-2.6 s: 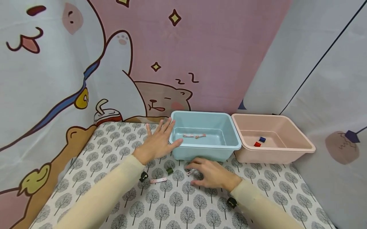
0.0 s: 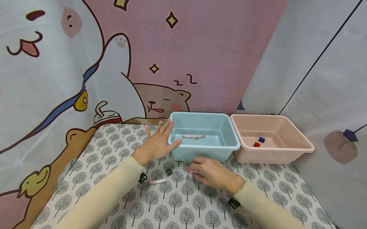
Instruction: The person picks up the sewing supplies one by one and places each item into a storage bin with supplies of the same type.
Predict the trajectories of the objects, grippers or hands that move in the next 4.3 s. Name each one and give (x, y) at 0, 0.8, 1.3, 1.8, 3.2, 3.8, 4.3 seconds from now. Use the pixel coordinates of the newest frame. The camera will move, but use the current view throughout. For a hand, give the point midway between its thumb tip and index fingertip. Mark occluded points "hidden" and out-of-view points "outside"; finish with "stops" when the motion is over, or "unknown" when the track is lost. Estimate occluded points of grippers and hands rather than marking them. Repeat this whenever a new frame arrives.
small white-pink clip: (193, 172) (193, 170) (194, 167) (195, 163) (204, 142) (212, 130) (214, 124)
right hand: (194, 175) (195, 173) (196, 170) (197, 165) (207, 144) (214, 130) (216, 125)

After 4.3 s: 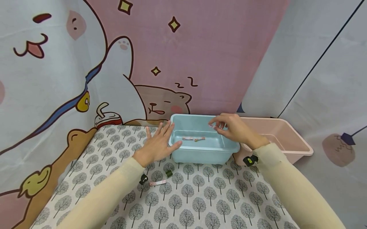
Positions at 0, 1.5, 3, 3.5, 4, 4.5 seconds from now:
small white-pink clip: (214, 126) (216, 117) (212, 140) stops
right hand: (216, 127) (220, 118) (214, 129) (206, 144) (198, 155) (188, 166)

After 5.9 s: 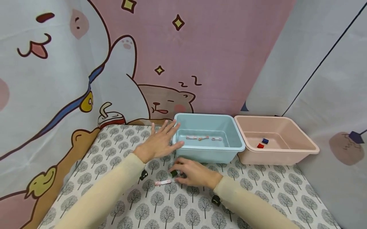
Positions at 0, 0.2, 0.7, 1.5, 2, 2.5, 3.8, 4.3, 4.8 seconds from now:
dark green thread spool: (174, 173) (174, 174) (174, 174) (183, 174) (192, 172) (200, 166) (213, 151) (226, 141) (239, 129)
right hand: (175, 176) (175, 177) (175, 177) (183, 177) (193, 175) (199, 169) (214, 154) (226, 143) (240, 131)

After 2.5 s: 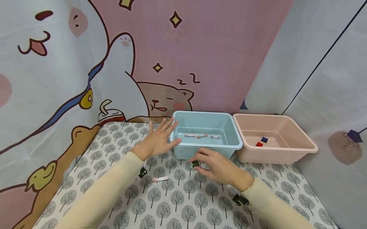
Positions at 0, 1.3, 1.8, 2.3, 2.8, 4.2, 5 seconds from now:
dark green thread spool: (196, 163) (209, 148) (222, 139) (236, 127) (244, 120) hidden (262, 141)
right hand: (196, 166) (210, 151) (223, 141) (237, 129) (246, 122) (251, 119) (248, 119)

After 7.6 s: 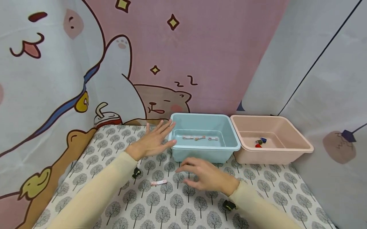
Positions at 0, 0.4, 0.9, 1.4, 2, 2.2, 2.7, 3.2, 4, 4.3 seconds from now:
long pink-white clip: (159, 183) (159, 183) (159, 183) (159, 184) (160, 185) (160, 187) (164, 187) (169, 180) (180, 167) (184, 163)
right hand: (183, 178) (174, 184) (166, 186) (160, 187) (162, 188) (163, 190) (166, 190) (171, 183) (182, 170) (185, 165)

